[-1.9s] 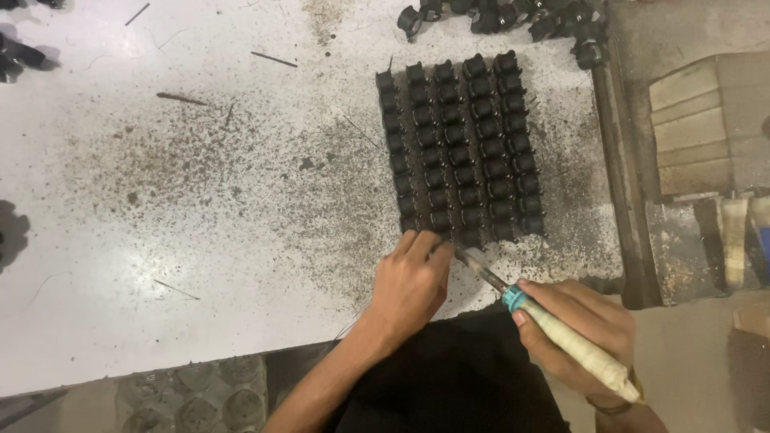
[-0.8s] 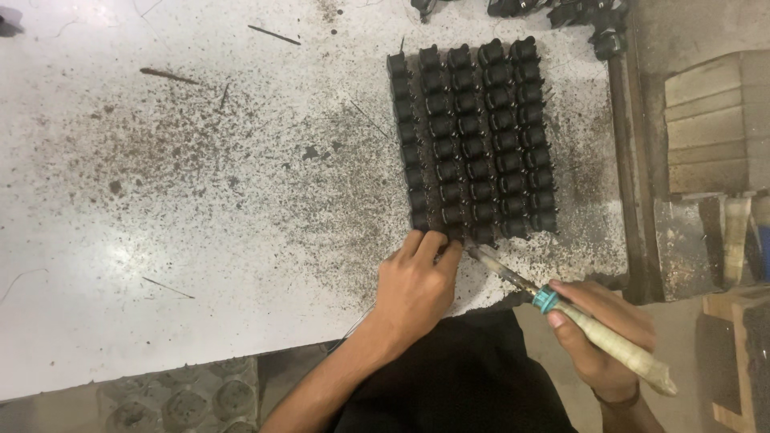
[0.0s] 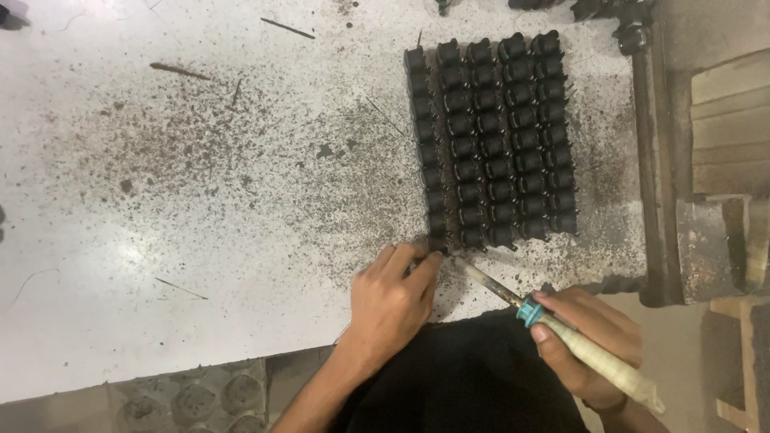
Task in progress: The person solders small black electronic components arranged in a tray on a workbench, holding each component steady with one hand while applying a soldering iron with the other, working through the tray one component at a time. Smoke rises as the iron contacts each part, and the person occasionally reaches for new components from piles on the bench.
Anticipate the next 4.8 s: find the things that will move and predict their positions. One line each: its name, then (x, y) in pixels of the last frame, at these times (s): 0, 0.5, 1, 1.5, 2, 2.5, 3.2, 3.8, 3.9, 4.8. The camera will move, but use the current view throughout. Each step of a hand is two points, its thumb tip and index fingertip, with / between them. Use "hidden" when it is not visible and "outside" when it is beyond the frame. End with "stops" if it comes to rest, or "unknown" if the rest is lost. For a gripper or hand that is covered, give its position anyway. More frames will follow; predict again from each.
soldering iron with teal collar: (556, 330) (581, 338) (564, 305) (573, 303) (563, 277) (556, 279) (558, 274) (556, 253) (556, 254) (571, 242)
thin solder wire: (419, 262) (434, 262) (429, 238) (445, 233) (431, 215) (435, 213) (438, 209) (429, 188) (428, 187) (443, 186)
left hand: (427, 273)/(437, 257) (432, 272)/(431, 255) (436, 251)/(443, 235) (425, 245)/(435, 231) (430, 228)/(439, 211) (436, 231)/(442, 215) (433, 216)/(439, 204) (424, 202)/(435, 187) (425, 202)/(434, 188) (417, 201)/(429, 192)
right hand: (533, 321)/(538, 291) (554, 328)/(557, 299) (546, 297)/(550, 268) (546, 289)/(548, 261) (549, 267)/(553, 238) (528, 265)/(534, 242) (540, 266)/(541, 251) (542, 245)/(548, 219) (541, 245)/(547, 219) (548, 229)/(554, 202)

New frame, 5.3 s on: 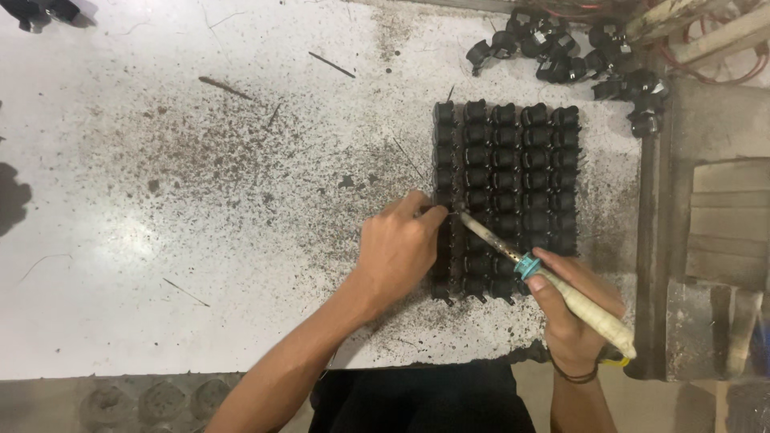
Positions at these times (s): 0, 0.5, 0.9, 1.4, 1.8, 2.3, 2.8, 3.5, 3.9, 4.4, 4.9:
soldering iron with teal collar: (546, 283) (528, 287) (529, 283) (547, 264) (539, 260) (528, 259) (548, 236) (533, 228) (556, 221) (546, 202) (540, 194)
thin solder wire: (431, 209) (434, 208) (434, 204) (424, 175) (432, 185) (430, 185) (423, 162) (435, 165) (449, 164) (427, 143) (437, 141)
left hand: (424, 225)/(438, 210) (439, 224)/(446, 211) (439, 221)/(446, 211) (415, 189)/(439, 167) (429, 203)/(439, 193) (440, 200)/(443, 192) (420, 168)/(436, 152) (434, 190)/(441, 179) (423, 165)/(437, 160) (423, 162)/(435, 151) (432, 162)/(441, 151)
right hand: (535, 274)/(545, 250) (507, 275)/(517, 248) (510, 274)/(522, 248) (538, 258)/(548, 232) (525, 248)/(537, 223) (509, 247)/(521, 221) (536, 229)/(547, 203) (513, 216)/(523, 190) (537, 210)/(549, 184) (532, 197)/(542, 172) (521, 184)/(530, 159)

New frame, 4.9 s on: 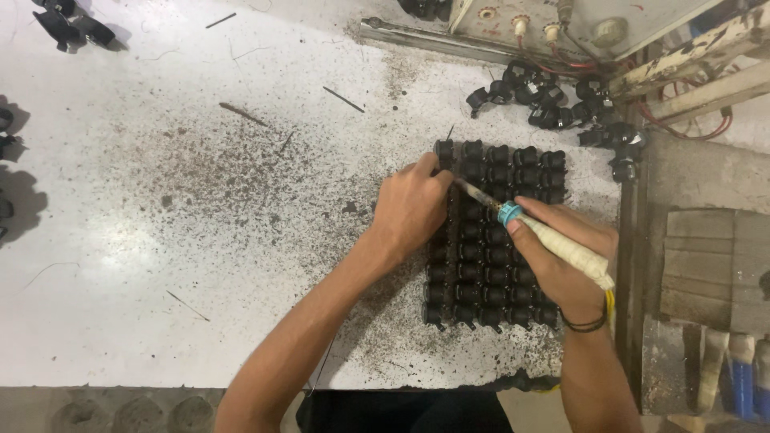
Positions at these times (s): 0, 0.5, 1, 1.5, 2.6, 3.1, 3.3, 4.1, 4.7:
soldering iron with teal collar: (531, 229) (548, 224) (530, 211) (526, 202) (606, 330) (655, 404) (659, 341) stops
soldering iron with cream handle and green cord: (713, 354) (713, 354) (713, 354) (713, 354) (713, 354) (713, 354) (713, 354) (613, 327) (532, 305)
thin solder wire: (437, 172) (452, 168) (428, 152) (437, 147) (391, 123) (452, 238) (472, 276) (534, 393) (514, 334)
left hand: (431, 191)/(440, 182) (431, 173)/(442, 165) (420, 169)/(435, 159) (429, 168)/(442, 156) (360, 121)/(386, 109) (295, 280)/(301, 287) (411, 355)/(416, 360) (529, 395)/(528, 390) (540, 347)/(548, 345)
right hand: (514, 218)/(522, 197) (534, 215)/(544, 191) (521, 204)/(529, 180) (513, 193)/(519, 172) (606, 328)/(620, 314) (680, 426)/(673, 404) (685, 386)/(661, 357) (628, 340)/(641, 338) (512, 373)/(540, 323)

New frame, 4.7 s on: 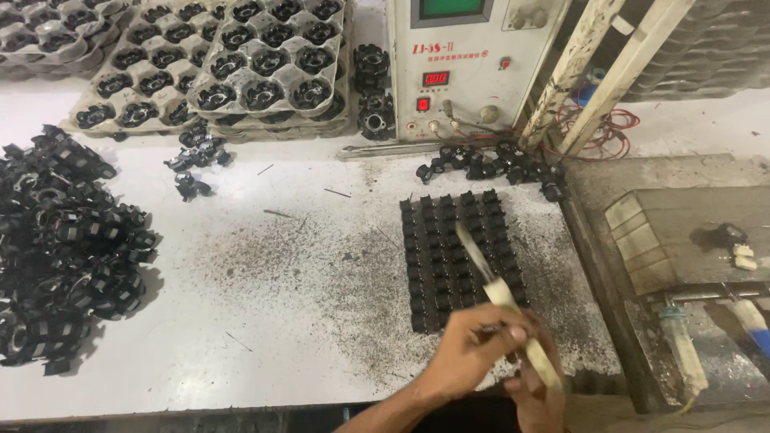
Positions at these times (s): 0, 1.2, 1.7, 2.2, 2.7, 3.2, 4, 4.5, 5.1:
soldering iron with cream handle and green cord: (505, 303) (493, 372) (494, 375) (490, 370) (487, 369) (496, 362) (538, 343) (500, 343) (497, 345)
thin solder wire: (493, 328) (404, 328) (405, 325) (406, 323) (410, 324) (407, 323) (384, 308) (387, 284) (413, 299)
left hand: (517, 333)/(527, 333) (413, 335)/(419, 322) (413, 334)/(420, 323) (415, 332)/(422, 325) (421, 336)/(423, 329) (416, 335)/(421, 325) (373, 303)/(386, 303) (399, 280)/(407, 273) (417, 316)/(417, 314)
right hand: (509, 371)/(530, 327) (494, 373)/(489, 353) (499, 375)/(495, 357) (497, 370)/(490, 353) (493, 370)/(489, 351) (501, 361)/(495, 344) (547, 343)/(535, 332) (515, 347)/(505, 330) (512, 349)/(501, 333)

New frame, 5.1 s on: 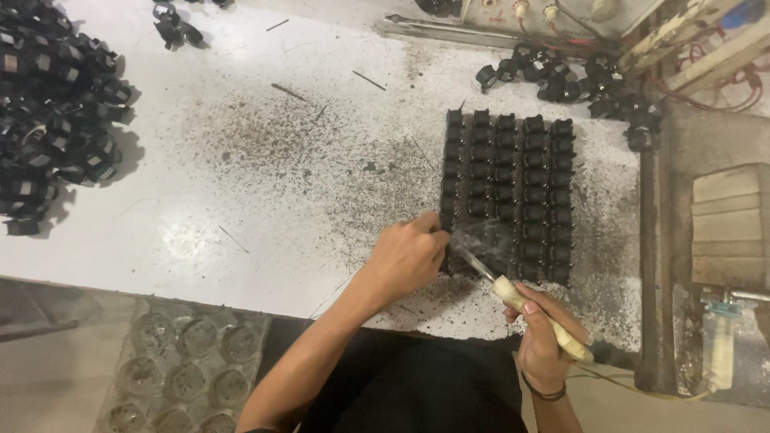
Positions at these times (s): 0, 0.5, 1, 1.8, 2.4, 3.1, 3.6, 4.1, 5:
soldering iron with cream handle and green cord: (515, 297) (517, 300) (519, 297) (521, 284) (515, 283) (517, 285) (520, 279) (529, 263) (516, 259)
thin solder wire: (436, 230) (436, 232) (432, 235) (461, 199) (434, 218) (439, 223) (433, 222) (463, 183) (438, 205)
left hand: (436, 249)/(436, 247) (437, 246)/(440, 244) (439, 245)/(443, 243) (434, 224)/(450, 204) (441, 228)/(445, 225) (439, 233)/(446, 226) (435, 229)/(444, 224) (432, 196)/(437, 186) (445, 217)/(447, 212)
right hand: (530, 305)/(522, 286) (531, 307)/(526, 287) (532, 307)/(526, 286) (543, 292)/(535, 274) (532, 291)/(526, 274) (541, 294)/(535, 275) (534, 291)/(527, 271) (557, 276)/(547, 258) (536, 265)/(527, 249)

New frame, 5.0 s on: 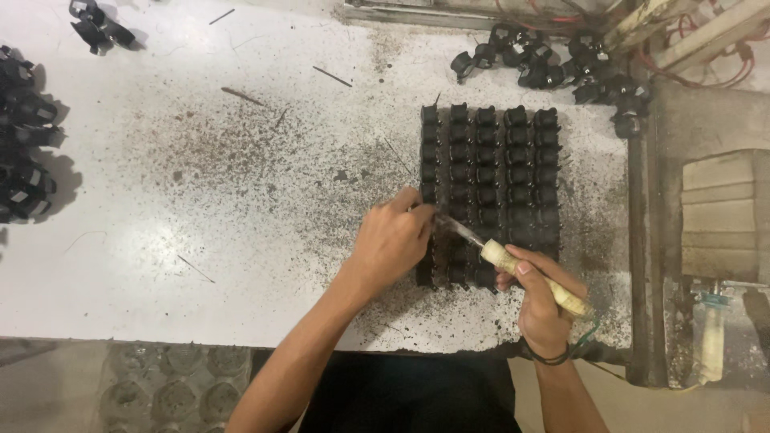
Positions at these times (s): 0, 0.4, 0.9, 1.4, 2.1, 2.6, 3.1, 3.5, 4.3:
soldering iron with cream handle and green cord: (503, 259) (504, 260) (502, 257) (501, 236) (498, 234) (507, 231) (493, 237) (493, 218) (490, 216)
thin solder wire: (417, 208) (414, 207) (418, 201) (407, 182) (415, 186) (416, 191) (412, 184) (427, 106) (411, 162)
left hand: (426, 221)/(428, 214) (416, 214)/(428, 208) (426, 209)/(428, 206) (410, 182)/(436, 165) (420, 196)/(424, 193) (418, 200)/(421, 195) (413, 196)/(421, 189) (401, 142)/(418, 126) (416, 176)/(422, 175)
right hand: (523, 265)/(513, 248) (525, 266)/(515, 249) (519, 268)/(511, 248) (523, 242)/(513, 225) (517, 237)/(507, 222) (520, 240)/(512, 224) (511, 245)/(504, 228) (511, 222)/(504, 207) (507, 220)/(498, 205)

